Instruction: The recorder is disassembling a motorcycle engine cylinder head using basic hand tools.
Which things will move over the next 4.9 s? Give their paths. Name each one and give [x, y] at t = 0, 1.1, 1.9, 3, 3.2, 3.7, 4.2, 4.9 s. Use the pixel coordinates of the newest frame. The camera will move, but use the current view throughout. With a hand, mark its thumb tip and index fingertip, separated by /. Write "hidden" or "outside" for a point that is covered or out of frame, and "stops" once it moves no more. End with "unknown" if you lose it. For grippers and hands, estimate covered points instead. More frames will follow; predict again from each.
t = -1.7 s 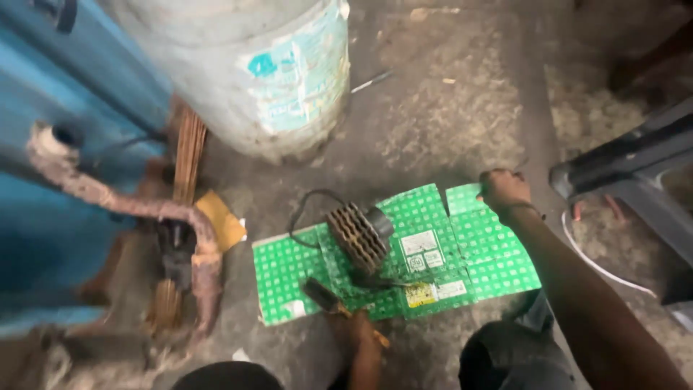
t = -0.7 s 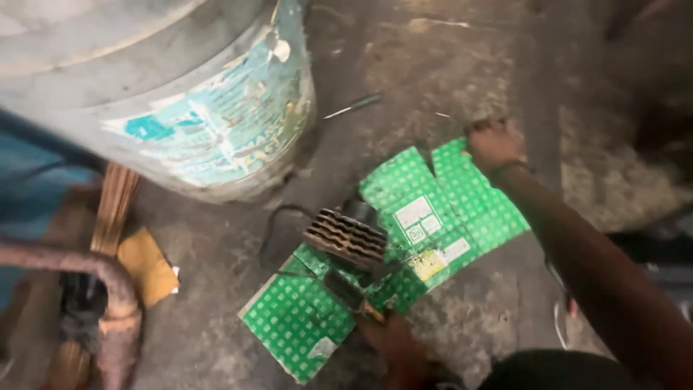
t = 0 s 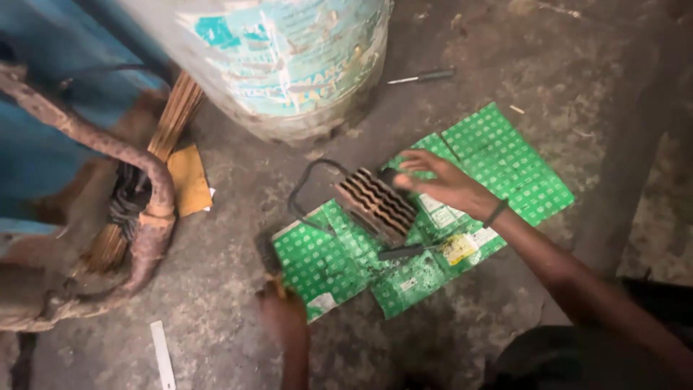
finned engine cylinder: [377, 205] [529, 125] [529, 119] [547, 124] [549, 134] [528, 115] [520, 114] [533, 116]
wire brush with orange handle: [275, 275] [419, 99] [453, 46] stops
screwdriver with grey-green handle: [422, 77] [422, 77] [408, 66] [493, 30] [592, 5] [585, 11] [591, 2] [576, 22]
left hand: [288, 291]/[274, 284] [432, 128]/[427, 117] [445, 42]/[434, 23] [519, 55]/[515, 52] [620, 21]/[614, 11] outside/[606, 18] outside outside
right hand: [405, 175]/[405, 155] [555, 115]/[570, 104] [548, 92]/[569, 87] [568, 111]/[594, 105] [558, 115]/[588, 104] [580, 83]/[584, 87] [588, 75]/[576, 87] [596, 75]/[594, 79]

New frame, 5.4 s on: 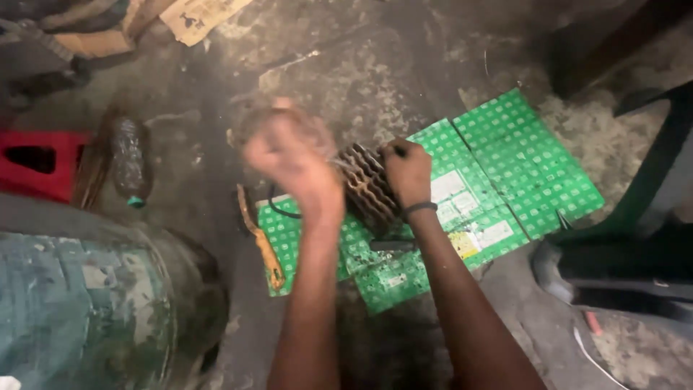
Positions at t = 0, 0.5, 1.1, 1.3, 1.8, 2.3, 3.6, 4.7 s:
screwdriver with grey-green handle: [309, 152] [324, 147] [325, 138] [344, 145] [319, 146] [338, 156] [310, 177] [331, 154]
left hand: [280, 104]/[300, 147] [305, 113]/[329, 146] [315, 94]/[328, 141] [329, 104]/[336, 136] [333, 100]/[337, 148] [349, 119]/[351, 157] [288, 141]/[307, 178] [334, 104]/[342, 141]

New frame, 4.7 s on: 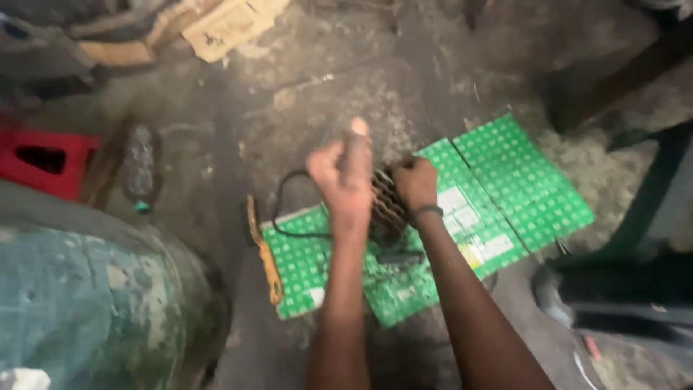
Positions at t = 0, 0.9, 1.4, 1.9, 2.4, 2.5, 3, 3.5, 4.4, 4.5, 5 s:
finned engine cylinder: [387, 203] [390, 190] [387, 191] [392, 191] [385, 190] [385, 188] [383, 191] [397, 198] [395, 186] stops
screwdriver with grey-green handle: [353, 166] [354, 157] [339, 150] [354, 166] [321, 168] [326, 163] [317, 162] [356, 164] [363, 164] [344, 155] [373, 153]
left hand: [361, 120]/[364, 155] [353, 124]/[357, 151] [342, 102]/[352, 147] [338, 123]/[358, 149] [299, 106]/[329, 144] [300, 133]/[330, 174] [313, 121]/[321, 143] [323, 111]/[339, 162] [354, 119]/[345, 131] [322, 112]/[337, 149] [358, 113]/[373, 147]
right hand: [394, 163]/[401, 164] [402, 151]/[407, 151] [399, 153]/[408, 156] [402, 150]/[412, 154] [403, 152]/[412, 153] [403, 149]/[415, 149] [407, 152]/[413, 156] [433, 168]/[438, 174] [447, 163]/[438, 171] stops

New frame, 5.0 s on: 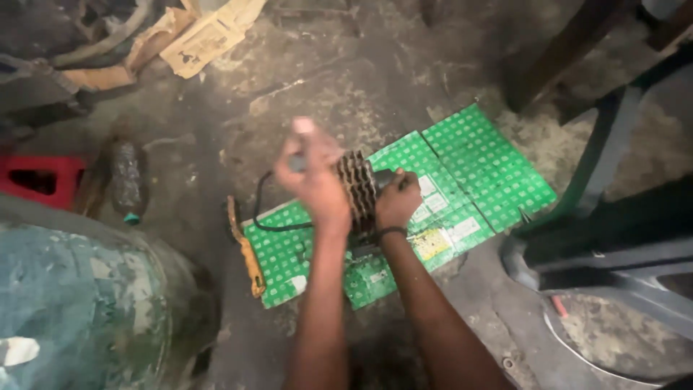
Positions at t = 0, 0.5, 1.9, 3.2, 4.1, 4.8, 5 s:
finned engine cylinder: [360, 193] [362, 192] [365, 182] [374, 197] [381, 198] [364, 186] [358, 180]
screwdriver with grey-green handle: [316, 165] [329, 153] [337, 179] [351, 160] [372, 168] [281, 179] [287, 190]
left hand: [297, 132]/[317, 160] [314, 117]/[333, 144] [329, 147]/[341, 173] [365, 120]/[367, 147] [389, 138]/[383, 167] [270, 133]/[269, 151] [261, 151]/[281, 178]
right hand: [401, 168]/[396, 178] [402, 167]/[398, 178] [399, 151]/[385, 165] [386, 165]/[382, 173] [387, 168]/[375, 179] [387, 161]/[380, 173] [382, 166]/[374, 170]

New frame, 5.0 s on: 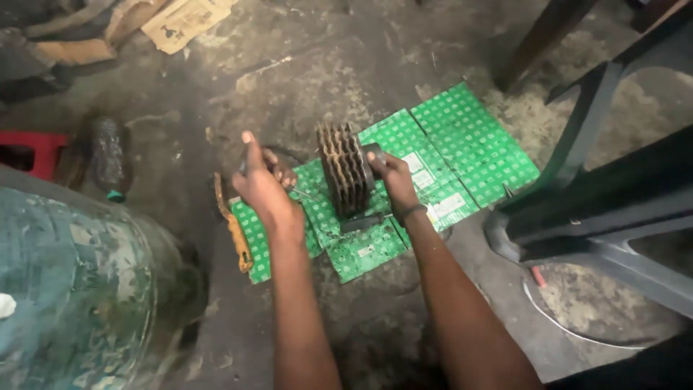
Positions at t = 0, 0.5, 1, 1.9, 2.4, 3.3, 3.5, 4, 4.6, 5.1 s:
finned engine cylinder: [346, 169] [364, 182] [376, 180] [375, 189] [383, 189] [387, 190] [387, 193] [390, 195] [385, 186] [384, 184]
screwdriver with grey-green handle: [271, 177] [270, 177] [302, 178] [333, 142] [351, 148] [393, 163] [363, 153] [376, 160] [391, 168] [349, 164]
left hand: [243, 135]/[265, 164] [240, 137]/[265, 160] [267, 130]/[297, 158] [339, 86]/[338, 98] [371, 106]/[372, 120] [407, 139]/[396, 164] [389, 108]/[387, 138] [390, 129]/[384, 154] [410, 156]/[409, 169] [354, 133]/[342, 132]
right hand: [371, 155]/[363, 160] [390, 144]/[385, 154] [402, 158]/[401, 168] [399, 164]/[383, 169] [404, 167]/[392, 173] [405, 171]/[394, 178] [405, 168]/[391, 173] [406, 171]/[397, 175] [411, 168]/[395, 175] [408, 168]/[392, 169]

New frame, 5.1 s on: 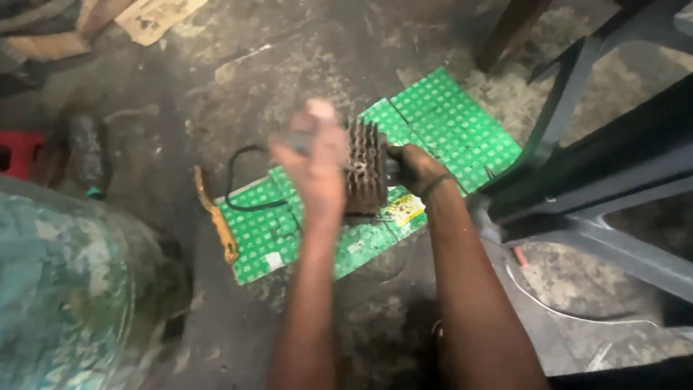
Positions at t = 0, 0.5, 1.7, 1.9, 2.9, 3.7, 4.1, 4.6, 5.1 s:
finned engine cylinder: [365, 167] [362, 163] [358, 170] [362, 169] [360, 175] [345, 167] [352, 171] [337, 176] [347, 173]
screwdriver with grey-green handle: [319, 149] [304, 142] [317, 144] [326, 145] [334, 161] [374, 155] [308, 155] [273, 160] [305, 157]
left hand: [321, 117]/[309, 117] [288, 95]/[298, 117] [327, 108]/[334, 131] [328, 115]/[329, 134] [346, 135]/[353, 157] [393, 128]/[383, 148] [332, 107]/[332, 109] [274, 118]/[279, 133] [308, 138]/[302, 146]
right hand: [389, 148]/[372, 151] [386, 144]/[377, 150] [374, 142]/[367, 155] [367, 142]/[363, 156] [368, 148]/[368, 163] [382, 133]/[369, 150] [358, 142]/[361, 157] [353, 145]/[361, 159] [359, 144]/[365, 160]

